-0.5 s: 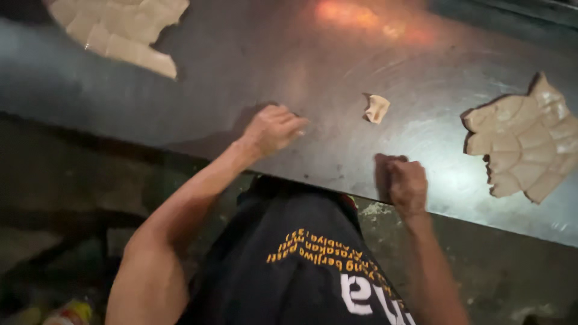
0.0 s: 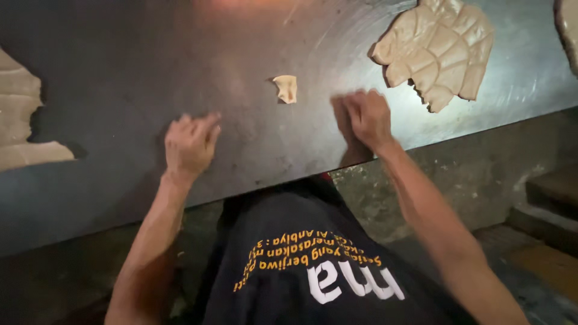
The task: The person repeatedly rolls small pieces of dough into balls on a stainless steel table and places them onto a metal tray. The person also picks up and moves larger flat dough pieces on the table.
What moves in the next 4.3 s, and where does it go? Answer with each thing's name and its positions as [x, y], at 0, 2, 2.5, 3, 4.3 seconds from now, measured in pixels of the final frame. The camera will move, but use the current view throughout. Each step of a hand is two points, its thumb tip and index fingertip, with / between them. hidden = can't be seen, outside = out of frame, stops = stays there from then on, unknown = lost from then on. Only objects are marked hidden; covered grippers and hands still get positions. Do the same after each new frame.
left hand: [221, 128]/[220, 117] [374, 107]/[385, 89] [376, 103]/[386, 87] [382, 94]/[391, 84] [320, 88]/[317, 84]

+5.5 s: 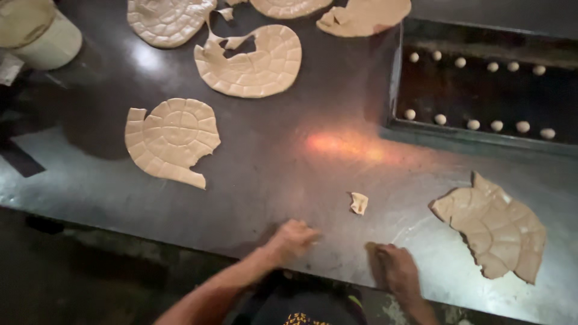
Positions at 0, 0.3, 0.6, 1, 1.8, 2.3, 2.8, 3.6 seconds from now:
left hand: [315, 244]/[321, 235] [331, 221]/[334, 212] [300, 205]/[304, 198] [282, 245]/[287, 236] [347, 227]/[339, 202] [322, 246]/[316, 224] [423, 214]/[424, 193] [405, 242]/[403, 212]
right hand: [378, 251]/[379, 246] [381, 219]/[381, 215] [400, 225]/[405, 224] [384, 275]/[388, 268] unknown

